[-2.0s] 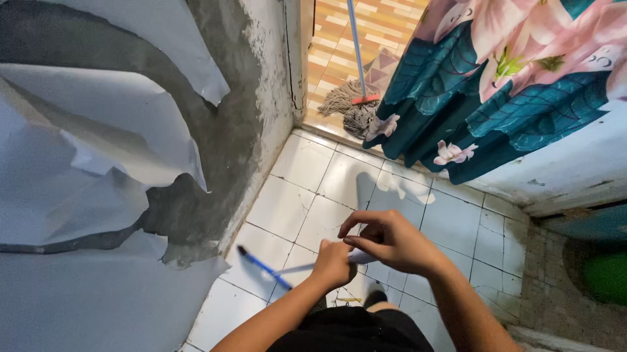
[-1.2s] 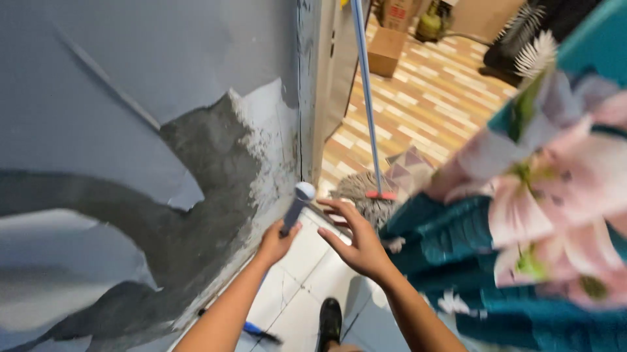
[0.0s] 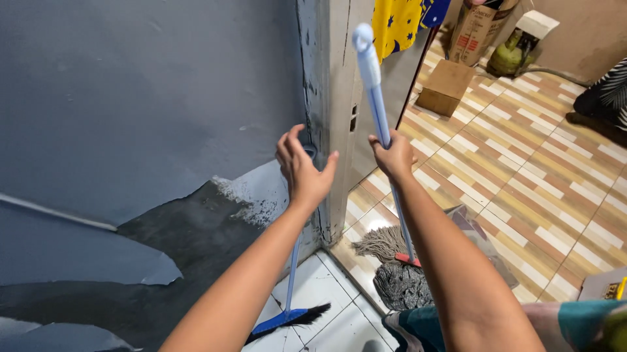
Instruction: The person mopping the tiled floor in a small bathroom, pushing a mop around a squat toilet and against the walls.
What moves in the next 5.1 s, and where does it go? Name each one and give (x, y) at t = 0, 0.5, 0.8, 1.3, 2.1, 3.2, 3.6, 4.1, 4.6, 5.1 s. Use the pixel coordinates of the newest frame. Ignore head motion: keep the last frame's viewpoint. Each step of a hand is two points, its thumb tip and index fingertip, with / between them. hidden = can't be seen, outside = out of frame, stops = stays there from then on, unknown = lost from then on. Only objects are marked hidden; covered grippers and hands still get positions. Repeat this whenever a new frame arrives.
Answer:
string mop with light blue handle: (395, 191) (496, 240) (451, 262) (414, 326) outside outside outside outside hidden hidden
left hand: (334, 154)/(300, 126) (425, 223)/(429, 196) (438, 271)/(456, 234) (426, 332)/(442, 337) outside outside outside outside outside outside
right hand: (370, 136)/(383, 136) (560, 166)/(528, 195) (591, 240)/(545, 252) outside outside outside outside unknown

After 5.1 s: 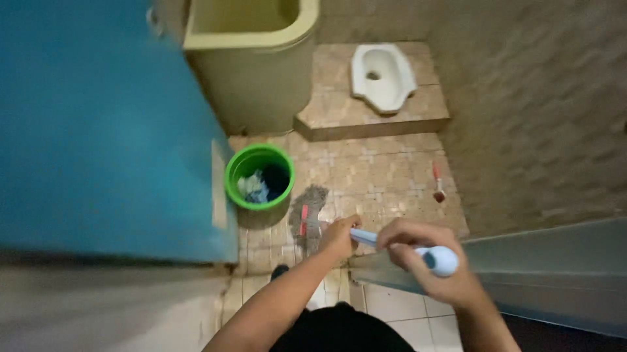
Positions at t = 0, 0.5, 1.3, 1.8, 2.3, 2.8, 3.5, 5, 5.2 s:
string mop with light blue handle: (345, 233) (340, 188) (318, 211) (320, 190) (309, 188) (412, 24) (420, 47) outside outside
left hand: (355, 240)/(359, 229) (353, 203)/(356, 196) (335, 231)/(339, 223) (342, 206)/(339, 208) (330, 203)/(334, 197) (440, 52)/(433, 43) (432, 66)/(432, 65) outside outside
right hand: (400, 250)/(387, 249) (347, 226)/(338, 223) (322, 240)/(316, 240) (287, 243)/(281, 238) (327, 203)/(320, 204) (546, 74)/(537, 70) (502, 70)/(496, 61) outside/(533, 3) (543, 1)/(530, 11)

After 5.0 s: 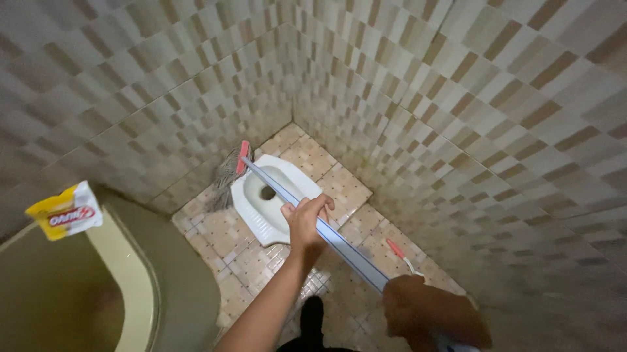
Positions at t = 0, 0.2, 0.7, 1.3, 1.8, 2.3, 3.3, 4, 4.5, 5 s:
string mop with light blue handle: (313, 220) (330, 198) (394, 236) (400, 259) (431, 296) outside outside outside outside outside
left hand: (328, 213)/(331, 211) (349, 205)/(349, 199) (415, 262)/(420, 260) (412, 274)/(415, 271) (445, 306)/(443, 304) outside outside outside outside outside
right hand: (432, 277)/(425, 284) (437, 281)/(427, 289) outside outside outside outside outside outside outside outside

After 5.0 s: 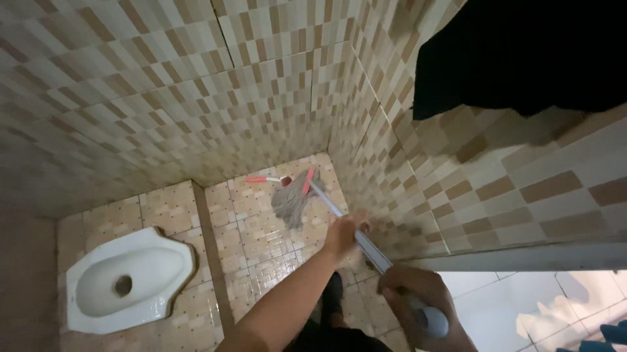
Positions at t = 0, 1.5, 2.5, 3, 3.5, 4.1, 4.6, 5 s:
string mop with light blue handle: (348, 225) (326, 250) (341, 239) (323, 225) (315, 243) (350, 251) (346, 253) (357, 249)
small scrub brush with red handle: (267, 179) (267, 179) (267, 179) (267, 179) (267, 179) (288, 176) (298, 173) (298, 166)
left hand: (364, 232)/(369, 228) (347, 265)/(349, 254) (355, 249)/(359, 235) (342, 241)/(348, 231) (337, 258)/(336, 247) (368, 268)/(369, 261) (370, 266)/(371, 257) (376, 266)/(376, 261)
right hand: (389, 292)/(389, 291) (470, 287)/(451, 296) (476, 267)/(447, 278) (389, 293)/(371, 284) (445, 274)/(421, 291) outside (465, 348)/outside (471, 351)/outside

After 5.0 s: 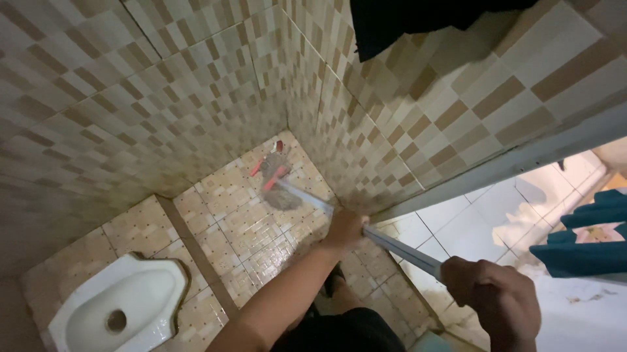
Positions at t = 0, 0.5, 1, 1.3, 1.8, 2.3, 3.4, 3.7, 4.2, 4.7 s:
string mop with light blue handle: (345, 220) (343, 241) (424, 246) (429, 244) (464, 245) (404, 235) (428, 217) (413, 210) (449, 227) (379, 218)
left hand: (367, 232)/(365, 228) (365, 259)/(366, 243) (446, 267)/(445, 262) (433, 261)/(441, 253) (477, 264)/(480, 256) (420, 253)/(423, 245) (437, 234)/(440, 225) (424, 220)/(422, 215) (470, 235)/(467, 229) (391, 202)/(386, 196)
right hand: (469, 280)/(456, 290) (444, 273)/(435, 283) (556, 315)/(543, 321) (570, 286)/(566, 302) (623, 291)/(617, 312) (529, 274)/(527, 283) (553, 254)/(541, 259) (513, 235)/(501, 241) (577, 245)/(559, 249) (468, 191)/(463, 201)

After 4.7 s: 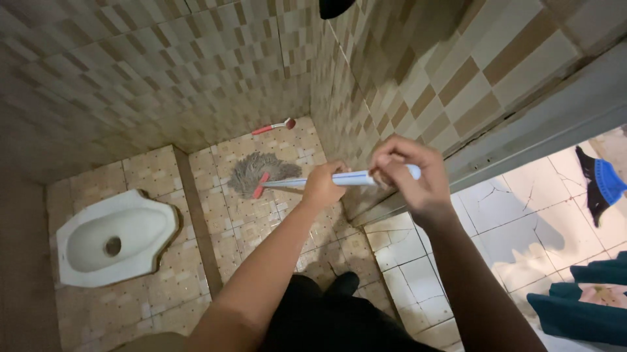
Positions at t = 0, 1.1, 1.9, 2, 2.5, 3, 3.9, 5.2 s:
string mop with light blue handle: (318, 181) (252, 128) (244, 114) (242, 122) (220, 153) (244, 196) (302, 215) (328, 217)
left hand: (350, 181)/(348, 173) (307, 145)/(304, 142) (289, 133)/(289, 128) (289, 139)/(289, 135) (262, 158)/(263, 155) (279, 189)/(280, 183) (327, 207)/(325, 202) (355, 216)/(360, 205)
right hand: (385, 161)/(380, 172) (241, 136)/(251, 149) (249, 109)/(255, 127) (275, 109)/(272, 127) (258, 152)/(267, 166) (298, 181)/(302, 194) (380, 214)/(380, 229) (436, 212)/(425, 228)

